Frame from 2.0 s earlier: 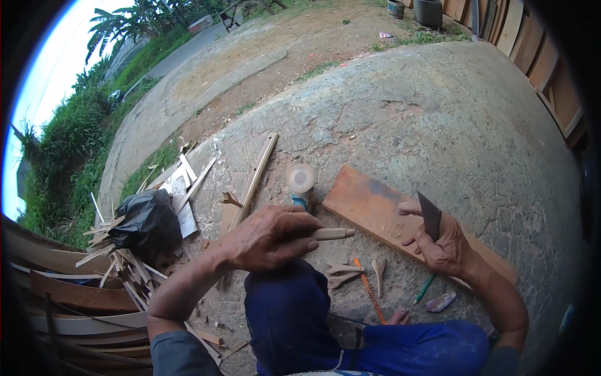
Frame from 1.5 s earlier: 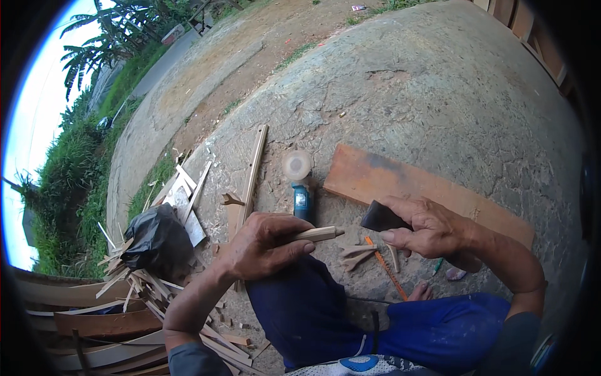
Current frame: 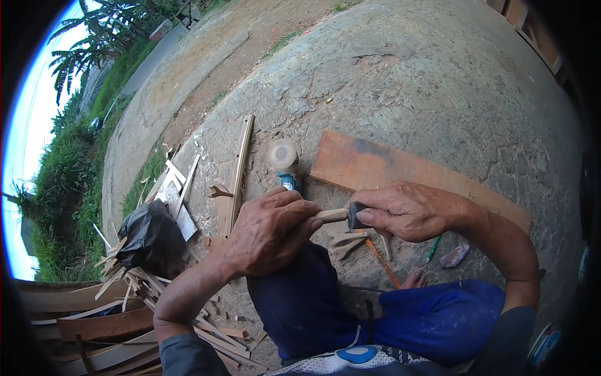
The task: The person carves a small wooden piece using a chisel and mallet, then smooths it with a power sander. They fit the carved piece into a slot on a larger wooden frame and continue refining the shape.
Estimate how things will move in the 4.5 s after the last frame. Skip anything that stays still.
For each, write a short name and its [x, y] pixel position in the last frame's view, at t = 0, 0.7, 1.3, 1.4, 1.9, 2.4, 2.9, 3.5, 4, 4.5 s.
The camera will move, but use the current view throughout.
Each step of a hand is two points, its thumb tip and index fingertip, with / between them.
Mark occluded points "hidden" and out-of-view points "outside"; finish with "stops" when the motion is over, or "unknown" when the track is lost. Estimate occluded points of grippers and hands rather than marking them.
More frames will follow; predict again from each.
wood-handled chisel: [359, 215] [363, 210] [364, 208] [363, 208] [362, 209] [359, 211] [359, 207] [362, 205] [358, 195] [360, 205]
small Y-shaped wooden peg: [326, 217] [330, 211] [333, 210] [332, 209] [331, 212] [331, 214] [333, 210] [333, 208] [331, 200] [336, 209]
left hand: [317, 226]/[315, 211] [317, 223]/[324, 204] [322, 222]/[324, 206] [322, 222]/[325, 207] [318, 226]/[321, 207] [321, 227]/[325, 211] [318, 224]/[323, 205] [321, 217]/[325, 201] [322, 213]/[327, 193] [327, 223]/[327, 207]
right hand: [362, 218]/[370, 220] [365, 211]/[360, 213] [367, 211]/[363, 210] [365, 213]/[362, 210] [365, 213]/[359, 211] [363, 216]/[363, 212] [363, 213]/[367, 211] [367, 211]/[370, 208] [363, 206]/[368, 203] [364, 213]/[372, 209]

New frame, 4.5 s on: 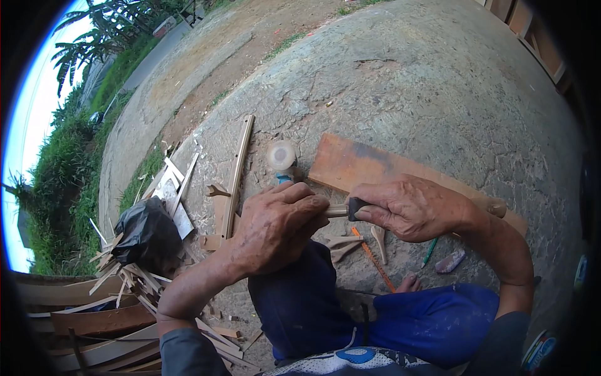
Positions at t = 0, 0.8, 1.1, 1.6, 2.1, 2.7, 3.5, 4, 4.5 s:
wood-handled chisel: [357, 209] [356, 205] [463, 202] [360, 203] [360, 201] [361, 198] [472, 200] [473, 198] [394, 165]
small Y-shaped wooden peg: [332, 211] [331, 208] [333, 206] [335, 204] [334, 202] [338, 200] [335, 200] [336, 201] [328, 181]
left hand: [323, 225]/[324, 209] [321, 222]/[326, 202] [323, 216]/[328, 196] [324, 220]/[328, 200] [322, 217]/[327, 197] [326, 216]/[330, 196] [327, 215]/[324, 202] [329, 214]/[323, 204] [329, 196]/[325, 187]
right hand: [361, 216]/[369, 213] [359, 213]/[368, 207] [358, 216]/[369, 208] [363, 213]/[363, 208] [362, 208]/[360, 203] [364, 207]/[362, 201] [361, 211]/[358, 199] [361, 211]/[358, 199] [353, 173]/[356, 174]

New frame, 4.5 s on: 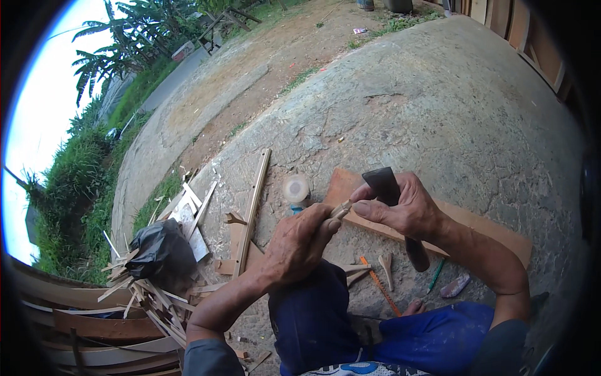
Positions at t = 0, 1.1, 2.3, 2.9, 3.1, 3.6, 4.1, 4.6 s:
wood-handled chisel: [393, 199] [399, 196] [430, 213] [432, 218] stops
small Y-shaped wooden peg: [337, 213] [343, 210] [233, 266] [237, 264] [237, 264] [232, 266] [227, 261] [261, 259]
left hand: [337, 227]/[334, 218] [343, 218]/[345, 217] [236, 266]/[231, 270] [233, 266]/[229, 268] [235, 265]/[230, 267] [232, 265]/[231, 270] [219, 256]/[217, 257] [260, 284]/[256, 277]
right hand: [358, 207]/[360, 207] [360, 194]/[360, 199] [407, 219]/[410, 206] [410, 217]/[412, 205] [408, 216]/[412, 206] [409, 217]/[412, 207] [415, 221]/[411, 196] [404, 214]/[401, 186]

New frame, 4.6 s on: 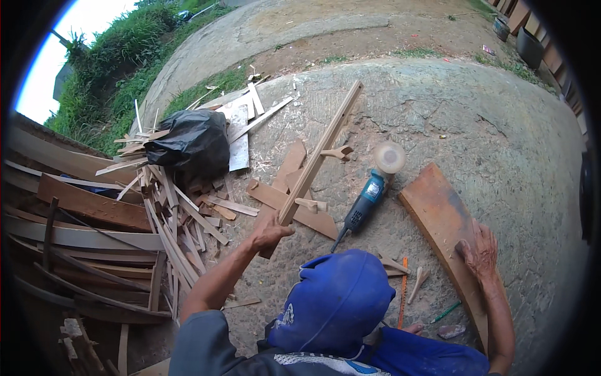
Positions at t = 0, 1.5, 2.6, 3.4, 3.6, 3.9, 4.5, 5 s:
small Y-shaped wooden peg: [312, 204] [463, 251] [460, 244] [450, 263] [459, 247] [455, 245] [450, 251] [452, 237]
long wooden rail with holes and a forked peg: [317, 158] [493, 125] [479, 105] [481, 133] [481, 121] [486, 123] [479, 131] [453, 81]
left hand: [297, 230]/[293, 219] [480, 178]/[466, 216] [481, 155]/[466, 208] [469, 196]/[456, 226] [477, 171]/[458, 206] [485, 173]/[465, 210] [481, 176]/[459, 219] [485, 174]/[483, 161]
right hand: [464, 245]/[477, 220] [459, 271]/[460, 243] [472, 254]/[479, 236] [453, 269]/[437, 261] [457, 257]/[459, 236] [466, 257]/[474, 238] [460, 261]/[464, 252] [486, 229]/[496, 199]

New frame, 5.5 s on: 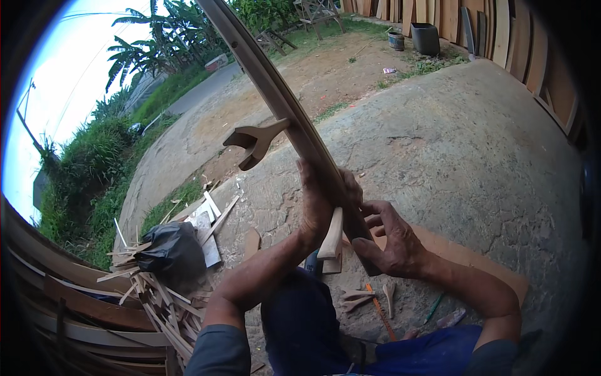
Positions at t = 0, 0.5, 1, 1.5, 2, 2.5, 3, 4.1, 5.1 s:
small Y-shaped wooden peg: [332, 237] [348, 204] [356, 205] [344, 183] [334, 166] [340, 185] [342, 180] [325, 180] [322, 180]
long wooden rail with holes and a forked peg: [296, 124] [317, 124] [305, 147] [366, 127] [397, 147] [407, 196] [402, 190] [393, 191] [392, 190]
left hand: [289, 163]/[347, 189] [343, 184]/[354, 193] [362, 203]/[363, 214] [326, 176]/[343, 181] [358, 204]/[357, 199] [345, 221]/[339, 217] [310, 183]/[312, 177] [336, 195]/[336, 201] [335, 216]/[329, 205]
right hand: [360, 238]/[364, 204] [383, 208]/[388, 185] [384, 217]/[388, 202] [375, 203]/[377, 197] [380, 194]/[375, 182] [419, 179]/[408, 188] [424, 170]/[409, 182] [410, 170]/[393, 184] [409, 170]/[392, 182]

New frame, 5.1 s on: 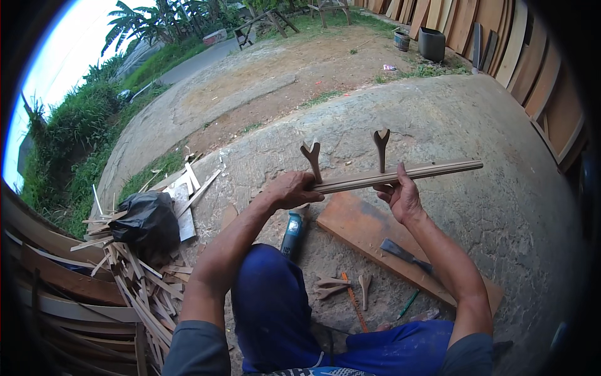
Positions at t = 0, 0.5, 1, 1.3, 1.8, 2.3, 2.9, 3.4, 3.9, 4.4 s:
small Y-shaped wooden peg: [313, 160] [314, 159] [311, 160] [311, 160] [309, 158] [300, 160] [354, 187] [375, 213] [367, 215] [365, 218]
long wooden rail with holes and a forked peg: [382, 180] [380, 179] [383, 178] [384, 178] [390, 170] [402, 153] [450, 134] [418, 133] [394, 122] [394, 131]
left hand: [322, 198]/[316, 187] [321, 198]/[314, 189] [321, 199]/[314, 191] [323, 198]/[312, 193] [325, 197]/[316, 187] [328, 192]/[326, 177] [352, 222]/[347, 206] [370, 223]/[371, 212] [369, 224]/[380, 213] [365, 228]/[376, 219]
right hand: [402, 162]/[383, 172] [403, 163]/[384, 174] [401, 162]/[384, 174] [401, 161]/[384, 175] [408, 152]/[392, 165] [403, 145]/[403, 146] [453, 122]/[435, 98] [404, 162]/[403, 130] [408, 181]/[377, 172] [404, 190]/[375, 183]

